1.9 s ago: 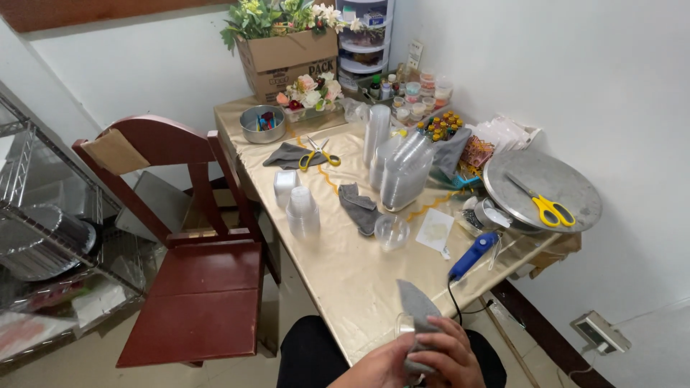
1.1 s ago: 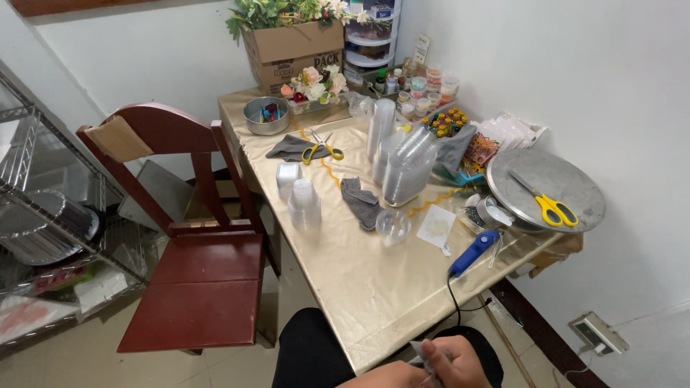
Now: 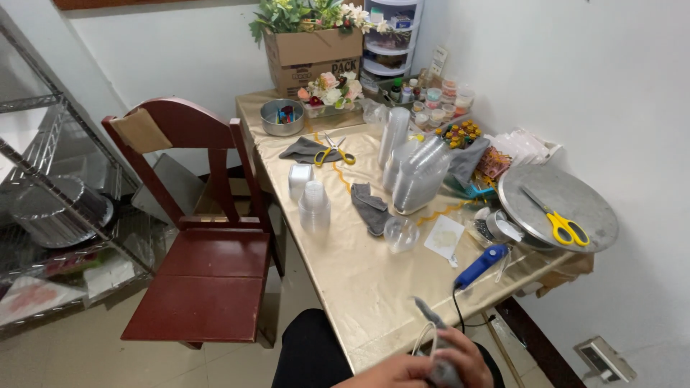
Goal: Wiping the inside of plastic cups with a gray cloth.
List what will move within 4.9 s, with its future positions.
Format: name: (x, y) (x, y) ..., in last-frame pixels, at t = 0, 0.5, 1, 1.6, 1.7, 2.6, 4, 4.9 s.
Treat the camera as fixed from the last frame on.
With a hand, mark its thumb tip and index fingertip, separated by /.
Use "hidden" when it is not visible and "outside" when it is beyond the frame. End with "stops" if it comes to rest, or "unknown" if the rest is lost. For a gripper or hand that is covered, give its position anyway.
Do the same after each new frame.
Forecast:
gray cloth: (440, 350) (436, 339) (416, 309) (458, 331) (451, 336) (426, 341) (416, 353) (413, 362)
clear plastic cup: (429, 350) (440, 359) (453, 331) (453, 338) (446, 347) (428, 348) hidden (409, 352)
left hand: outside outside (449, 376)/(468, 360) (436, 355)/(449, 359) (428, 353)/(443, 349) (429, 367)/(437, 356) (427, 383)/(433, 363) (406, 354)/(421, 350)
right hand: (456, 344)/(446, 329) (454, 344)/(446, 336) (431, 363)/(444, 346) (436, 366)/(472, 359) (433, 373)/(463, 368) (429, 367)/(434, 336) (435, 368)/(461, 338) (408, 385)/(418, 362)

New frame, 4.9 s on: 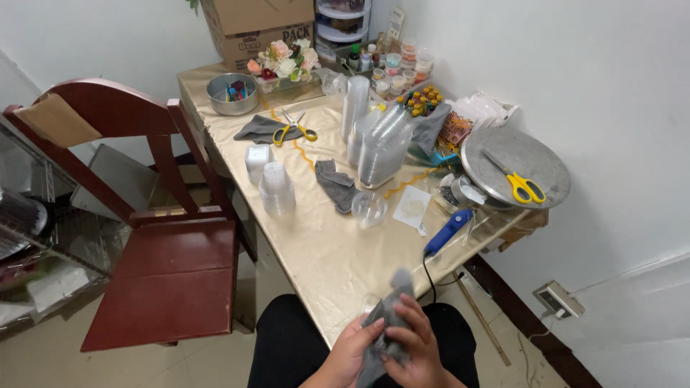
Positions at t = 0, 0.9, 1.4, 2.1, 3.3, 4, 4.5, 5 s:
gray cloth: (386, 329) (380, 315) (375, 329) (421, 340) (419, 348) (417, 335) (374, 319) (394, 309)
clear plastic cup: (382, 319) hidden hidden (402, 333) (399, 342) hidden hidden (386, 313)
left hand: (379, 321)/(393, 315) (390, 354)/(403, 322) (379, 321)/(390, 314) (409, 359)/(415, 340) (393, 355)/(415, 351) (394, 356)/(401, 353) (361, 300)/(383, 305) (390, 346)/(389, 337)
right hand: (382, 351)/(390, 329) (394, 340)/(395, 318) (406, 361)/(392, 345) (423, 307)/(405, 303) (410, 308)/(401, 309) (423, 318)/(421, 334) (381, 350)/(384, 318) (395, 333)/(393, 299)

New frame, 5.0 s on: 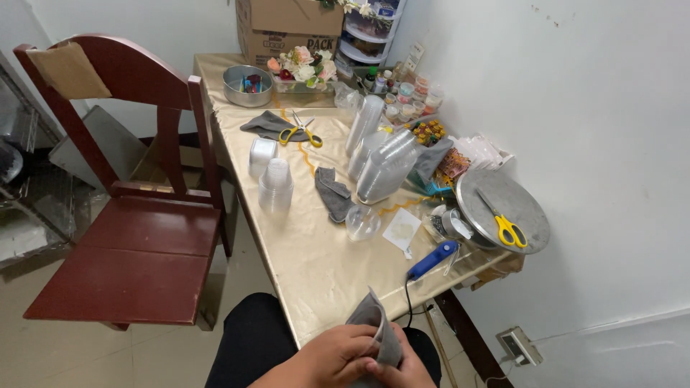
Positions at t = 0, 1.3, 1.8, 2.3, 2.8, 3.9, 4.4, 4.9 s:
gray cloth: (377, 332) (376, 328) (375, 320) (377, 352) (372, 318) (385, 338) (403, 285) (406, 302)
clear plastic cup: (372, 334) hidden hidden hidden hidden hidden (382, 295) (395, 333)
left hand: (375, 367)/(373, 357) (374, 355)/(391, 350) (383, 382)/(384, 370) (381, 377)/(386, 382) (386, 345)/(395, 335) (366, 311)/(388, 316) (376, 342)/(388, 326) (415, 378)/(420, 355)
right hand: (377, 356)/(377, 322) (375, 345)/(380, 324) (408, 324)/(382, 318) (388, 349)/(390, 339) (403, 332)/(390, 310) (386, 353)/(389, 311) (431, 321)/(424, 290) unknown

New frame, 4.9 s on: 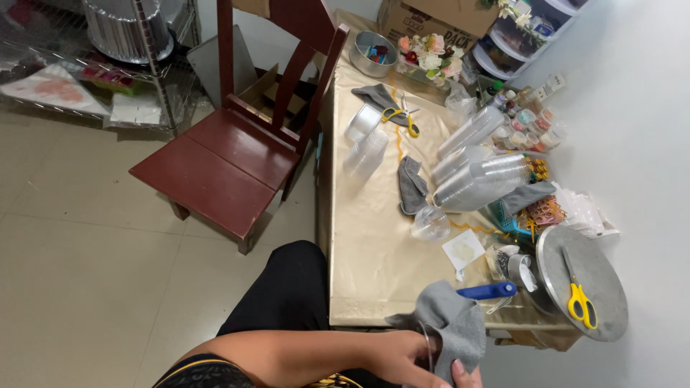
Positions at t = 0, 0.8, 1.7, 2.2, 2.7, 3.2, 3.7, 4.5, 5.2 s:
gray cloth: (443, 319) (437, 350) hidden hidden hidden (453, 344) (450, 347) (447, 341) (421, 332)
clear plastic cup: (433, 339) (435, 335) (433, 334) (448, 346) (435, 322) (434, 346) (437, 351) (452, 380) hidden
left hand: outside/(447, 372) (443, 318)/(446, 344) (451, 346)/(449, 348) (449, 376)/(450, 370) (454, 340)/(459, 342) (437, 384)/(437, 372) (441, 385)/(458, 365) outside (412, 342)/(427, 340)

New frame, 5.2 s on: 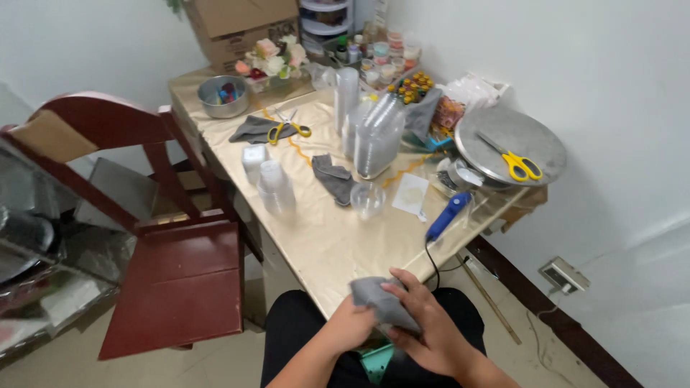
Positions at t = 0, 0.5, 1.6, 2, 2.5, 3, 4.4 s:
gray cloth: (384, 303) (345, 313) (423, 277) (425, 315) (448, 311) (461, 314) (482, 323)
clear plastic cup: hidden hidden (413, 282) (405, 318) (429, 334) (443, 333) (457, 331)
left hand: (391, 312)/(401, 299) (327, 263)/(338, 276) (407, 310)/(419, 305) (406, 312)/(422, 314) (411, 334)/(444, 322) (415, 332)/(436, 337) (420, 336)/(427, 321)
right hand: (390, 330)/(392, 279) (376, 361)/(359, 319) (434, 316)/(428, 282) (436, 323)/(421, 280) (457, 344)/(452, 288) (456, 354)/(479, 297) (463, 359)/(512, 313)

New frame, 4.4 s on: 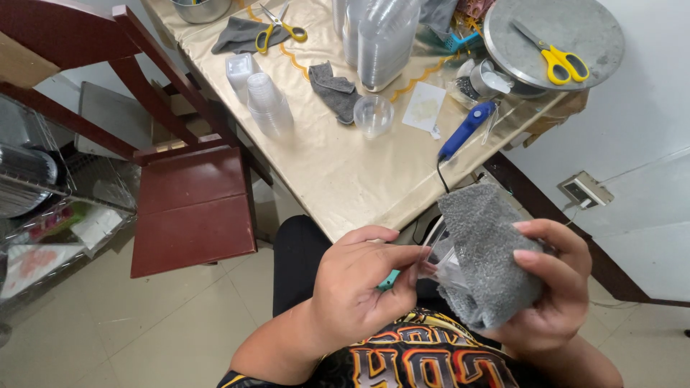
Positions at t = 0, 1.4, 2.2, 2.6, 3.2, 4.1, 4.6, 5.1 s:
gray cloth: (487, 257) (388, 272) (399, 253) (396, 251) (395, 251) (392, 256) (434, 239) (403, 265)
clear plastic cup: (458, 262) (362, 124) (361, 111) stops
clear plastic cup: (265, 95) (265, 95) (265, 95) (265, 95) (257, 94) (261, 82) (385, 217) (379, 249)
left hand: (414, 270)/(422, 255) (361, 166)/(369, 156) (381, 134)/(364, 137) (373, 132)/(362, 112) (263, 107)/(220, 71) (232, 76)/(257, 74) (378, 234)/(359, 203) (387, 243)/(375, 220)
right hand: (461, 291)/(526, 247) (404, 259)/(389, 246) (408, 245)/(404, 235) (407, 240)/(403, 231) (405, 240)/(402, 231) (403, 244)/(401, 234) (465, 226)/(443, 218) (396, 271)/(387, 257)

